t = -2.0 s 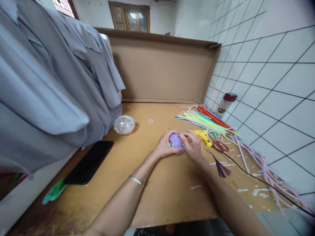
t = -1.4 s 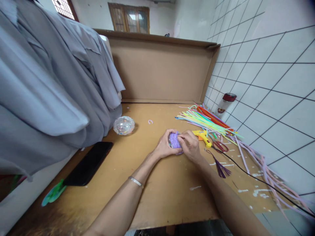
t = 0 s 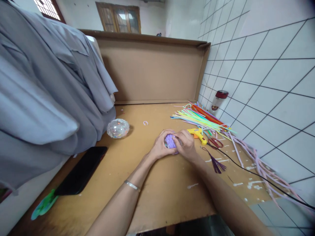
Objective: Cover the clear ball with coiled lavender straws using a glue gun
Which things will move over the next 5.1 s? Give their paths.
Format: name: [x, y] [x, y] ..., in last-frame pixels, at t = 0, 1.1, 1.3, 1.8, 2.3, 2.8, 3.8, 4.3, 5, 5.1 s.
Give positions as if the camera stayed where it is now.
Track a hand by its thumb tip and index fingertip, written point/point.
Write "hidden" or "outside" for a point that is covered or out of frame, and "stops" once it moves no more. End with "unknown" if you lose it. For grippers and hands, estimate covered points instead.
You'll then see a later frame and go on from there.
yellow glue gun: [198, 134] [198, 134] [198, 134] [193, 132] [195, 124] [188, 125] stops
left hand: [176, 149]/[174, 135] [178, 150]/[175, 135] [177, 150]/[174, 135] [172, 143]/[166, 131] [170, 141]/[164, 130] [173, 143]/[167, 130] stops
right hand: [175, 139]/[172, 138] [176, 136]/[174, 137] [176, 136]/[173, 137] [191, 135]/[199, 132] [193, 130]/[198, 129] [187, 131]/[190, 128] [187, 132]/[188, 129] stops

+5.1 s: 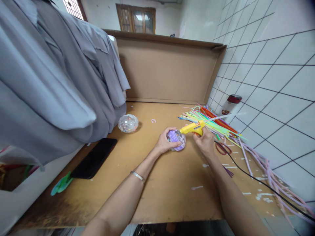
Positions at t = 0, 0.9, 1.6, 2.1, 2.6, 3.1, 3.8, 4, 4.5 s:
yellow glue gun: [195, 127] [196, 127] [199, 135] [202, 137] stops
right hand: [195, 133]/[197, 132] [196, 133]/[197, 132] [197, 137]/[202, 135] [183, 137]/[178, 134] [183, 136]/[181, 137] [182, 137]/[179, 138] [181, 137]/[178, 138] [177, 133]/[175, 135] [180, 134]/[177, 135]

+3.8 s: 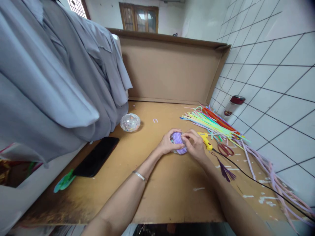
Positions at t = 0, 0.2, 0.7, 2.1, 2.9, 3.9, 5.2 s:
clear ball with lavender coils: [179, 142] [175, 138] [177, 136] [178, 138] stops
left hand: [184, 146]/[181, 132] [181, 141]/[177, 130] [182, 140]/[179, 128] [183, 142]/[180, 129] [184, 145]/[182, 129] stops
right hand: [183, 137]/[181, 138] [180, 133]/[177, 135] [182, 134]/[179, 135] [183, 134]/[180, 135] [183, 134]/[181, 135] [183, 134]/[180, 134] [187, 131]/[186, 131]

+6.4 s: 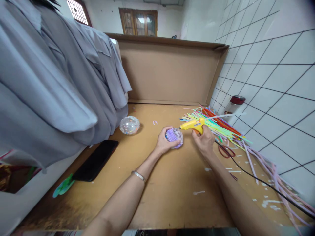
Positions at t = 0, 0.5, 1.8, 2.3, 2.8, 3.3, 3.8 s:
yellow glue gun: [195, 125] [192, 126] [191, 125] [191, 125] [195, 125] [197, 128] [196, 133]
right hand: [195, 131]/[198, 129] [192, 131]/[195, 129] [193, 131]/[194, 129] [193, 131]/[195, 129] [194, 131]/[197, 131] [195, 133]/[199, 132] [195, 136]/[200, 135]

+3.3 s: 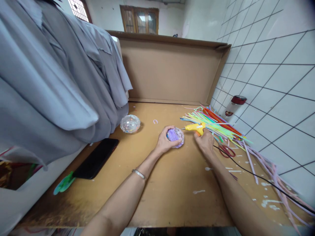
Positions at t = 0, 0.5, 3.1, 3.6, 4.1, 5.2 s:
yellow glue gun: [197, 128] [197, 132] [195, 136] stops

